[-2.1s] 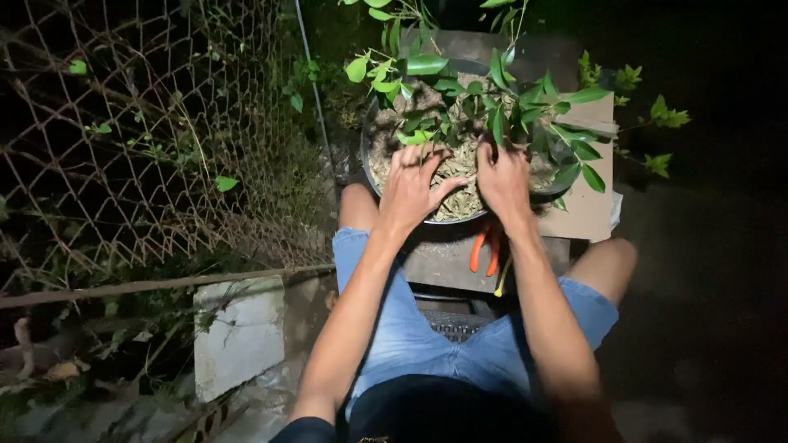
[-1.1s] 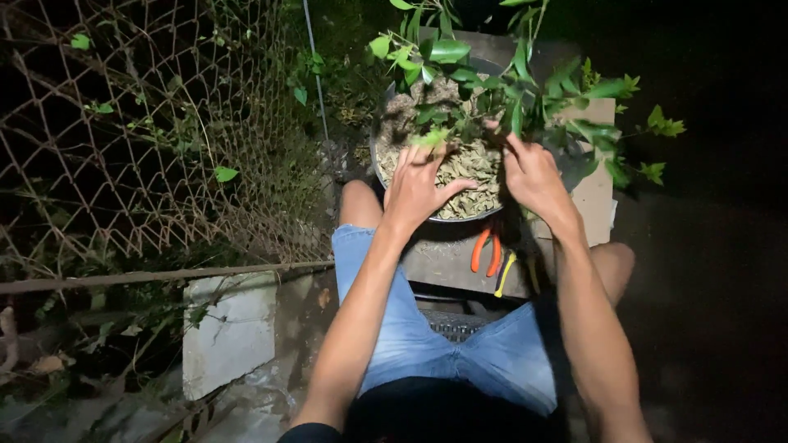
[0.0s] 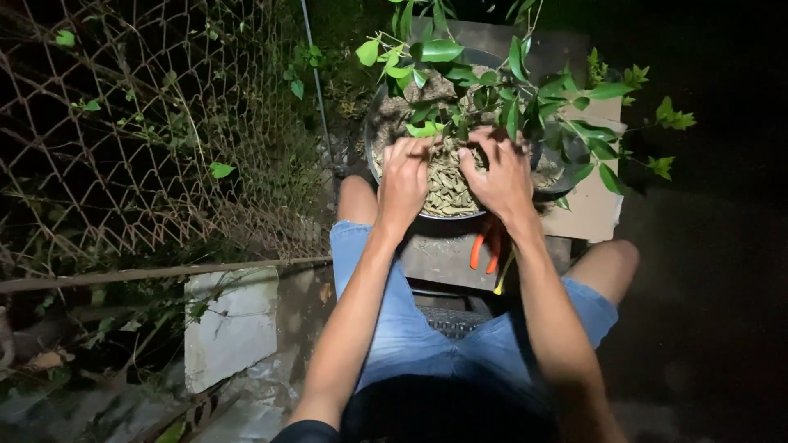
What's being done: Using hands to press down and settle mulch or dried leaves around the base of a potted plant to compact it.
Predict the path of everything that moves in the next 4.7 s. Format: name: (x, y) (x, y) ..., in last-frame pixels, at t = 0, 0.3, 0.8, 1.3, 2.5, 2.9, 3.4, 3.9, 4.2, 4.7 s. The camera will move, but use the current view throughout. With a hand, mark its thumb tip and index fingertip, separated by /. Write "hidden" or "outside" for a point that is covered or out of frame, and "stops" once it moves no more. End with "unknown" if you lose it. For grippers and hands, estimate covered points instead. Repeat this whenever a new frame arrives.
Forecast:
left hand: (421, 153)/(435, 143) (456, 180)/(440, 149) (447, 160)/(443, 142) (466, 185)/(446, 146) (434, 152)/(432, 134) (416, 150)/(424, 135) (419, 145)/(421, 130) (424, 145)/(426, 130) (423, 149)/(427, 133) (424, 147)/(428, 137)
right hand: (462, 153)/(473, 141) (459, 157)/(466, 144) (453, 163)/(465, 139) (473, 145)/(471, 138) (458, 159)/(464, 147) (450, 167)/(461, 147) (466, 160)/(472, 152) (452, 175)/(455, 160) (451, 180)/(457, 159) (457, 172)/(461, 163)

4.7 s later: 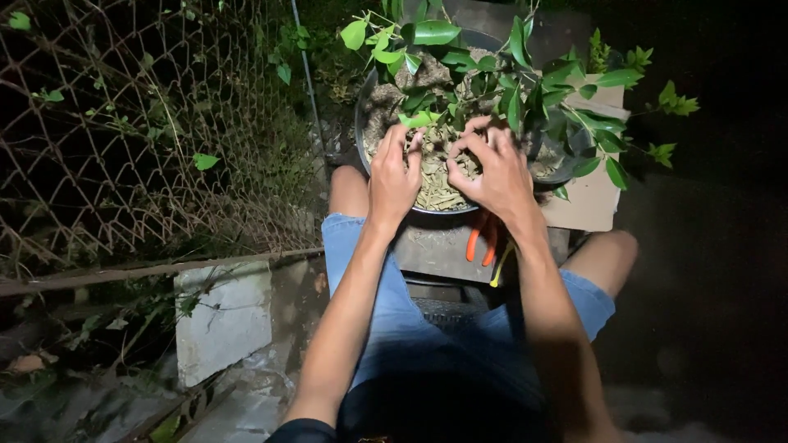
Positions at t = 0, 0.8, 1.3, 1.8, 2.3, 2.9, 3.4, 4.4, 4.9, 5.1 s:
left hand: (417, 140)/(420, 129) (418, 145)/(422, 135) (420, 146)/(422, 141) (432, 140)/(435, 128) (469, 199)/(445, 132) (445, 161)/(434, 124) (419, 148)/(434, 126) (419, 144)/(427, 128) (415, 146)/(424, 125) (433, 178)/(404, 137)
right hand: (451, 165)/(455, 156) (451, 164)/(452, 151) (449, 165)/(452, 154) (450, 155)/(454, 145) (468, 135)/(478, 142) (460, 151)/(465, 133) (445, 162)/(446, 149) (453, 151)/(462, 136) (450, 158)/(460, 129) (446, 159)/(463, 121)

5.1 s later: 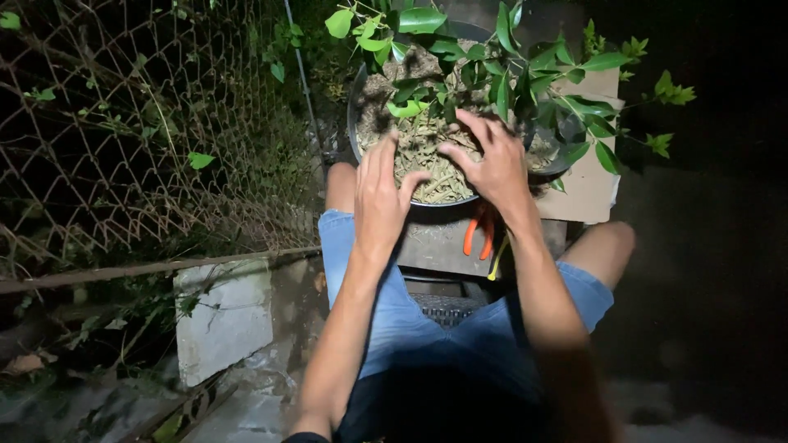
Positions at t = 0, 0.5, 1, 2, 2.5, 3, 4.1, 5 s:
pile of dried leaf mulch: (435, 166) (446, 168) (449, 165) (451, 171) (460, 164) (458, 166) (445, 168) (456, 162)
left hand: (426, 169)/(396, 130) (445, 147)/(435, 129) (443, 149)/(432, 130) (448, 149)/(432, 133) (443, 149)/(439, 134) (442, 147)/(436, 137) (458, 160)/(429, 136) (473, 183)/(461, 111)
right hand: (440, 151)/(455, 112) (454, 139)/(455, 117) (460, 130)/(462, 124) (461, 137)/(460, 132) (533, 143)/(534, 136) (569, 143)/(573, 133) (455, 140)/(465, 129) (465, 125)/(464, 117)

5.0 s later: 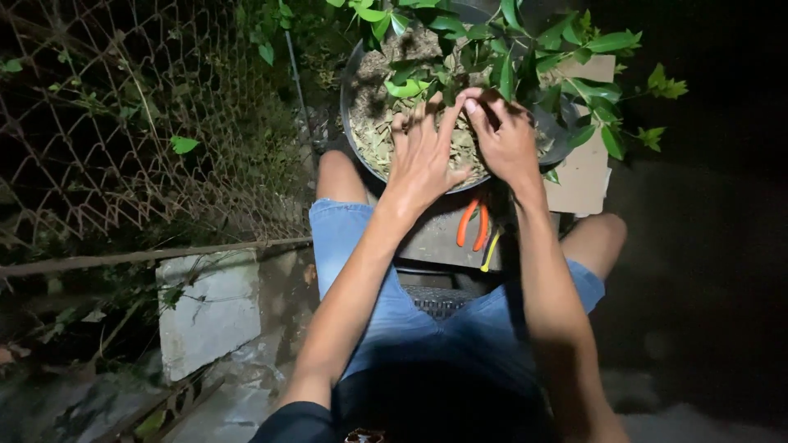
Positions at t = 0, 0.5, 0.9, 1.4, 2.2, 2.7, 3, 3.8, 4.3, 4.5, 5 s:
pile of dried leaf mulch: (456, 148) (434, 151) (442, 153) (429, 145) (432, 157) (436, 154) (433, 155) (421, 152) (436, 152) (434, 153) (443, 154)
left hand: (472, 171)/(463, 95) (424, 166)/(411, 118) (432, 138)/(430, 121) (408, 180)/(395, 123) (418, 143)/(411, 139) (428, 138)/(415, 139) (424, 141)/(413, 137) (419, 126)/(417, 115) (424, 139)/(424, 128) (420, 127)/(419, 122) (439, 145)/(422, 121)
right hand: (467, 109)/(466, 100) (445, 141)/(457, 107) (455, 119)/(456, 99) (440, 156)/(451, 112) (448, 138)/(449, 124) (449, 137)/(448, 116) (446, 139)/(444, 121) (433, 166)/(428, 164) (450, 126)/(452, 110) (454, 128)/(453, 110) (451, 146)/(452, 121)

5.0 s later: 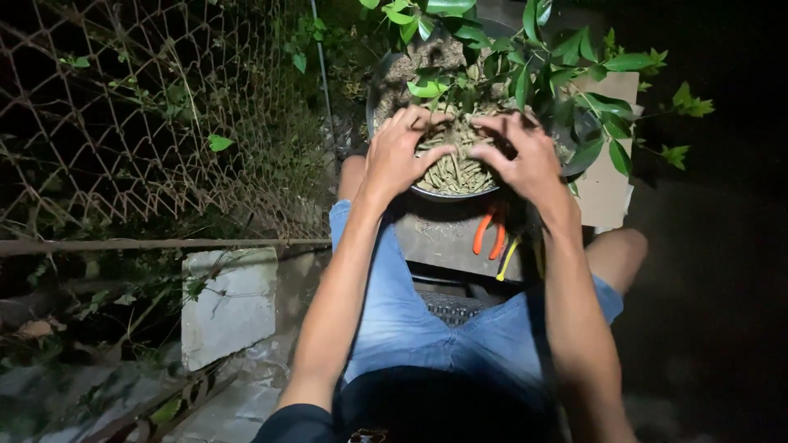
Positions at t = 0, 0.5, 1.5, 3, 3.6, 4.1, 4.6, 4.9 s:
left hand: (456, 150)/(441, 127) (446, 142)/(439, 125) (458, 144)/(439, 132) (442, 133)/(440, 118) (445, 135)/(442, 121) (444, 135)/(439, 115) (432, 123)/(438, 106) (444, 160)/(431, 110)
right hand: (468, 151)/(469, 127) (456, 142)/(459, 118) (458, 142)/(470, 121) (492, 128)/(490, 121) (587, 128)/(582, 124) (482, 173)/(493, 127) (472, 139)/(466, 108) (463, 128)/(473, 105)

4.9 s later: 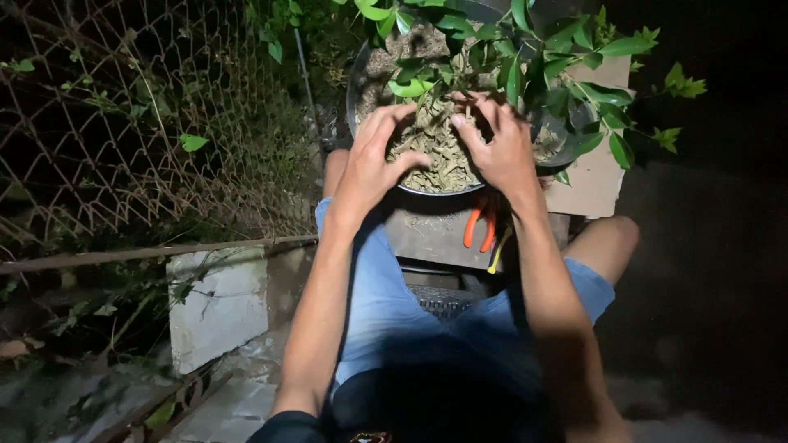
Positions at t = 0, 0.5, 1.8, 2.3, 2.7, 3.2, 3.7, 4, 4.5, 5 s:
pile of dried leaf mulch: (438, 145) (441, 153) (450, 155) (453, 157) (467, 149) (458, 148) (450, 141) (452, 143) (456, 147) (441, 148)
left hand: (431, 160)/(416, 108) (437, 126)/(434, 97) (456, 151)/(438, 118) (448, 137)/(442, 119) (448, 135)/(435, 123) (448, 132)/(433, 126) (463, 154)/(439, 115) (439, 133)/(432, 114) (468, 162)/(445, 104) (429, 123)/(431, 95)
right hand: (451, 125)/(461, 99) (447, 130)/(459, 105) (461, 117)/(459, 107) (461, 124)/(460, 122) (569, 107)/(572, 109) (483, 165)/(492, 121) (455, 144)/(458, 108) (464, 143)/(470, 106) (467, 156)/(482, 121) (450, 143)/(456, 111)

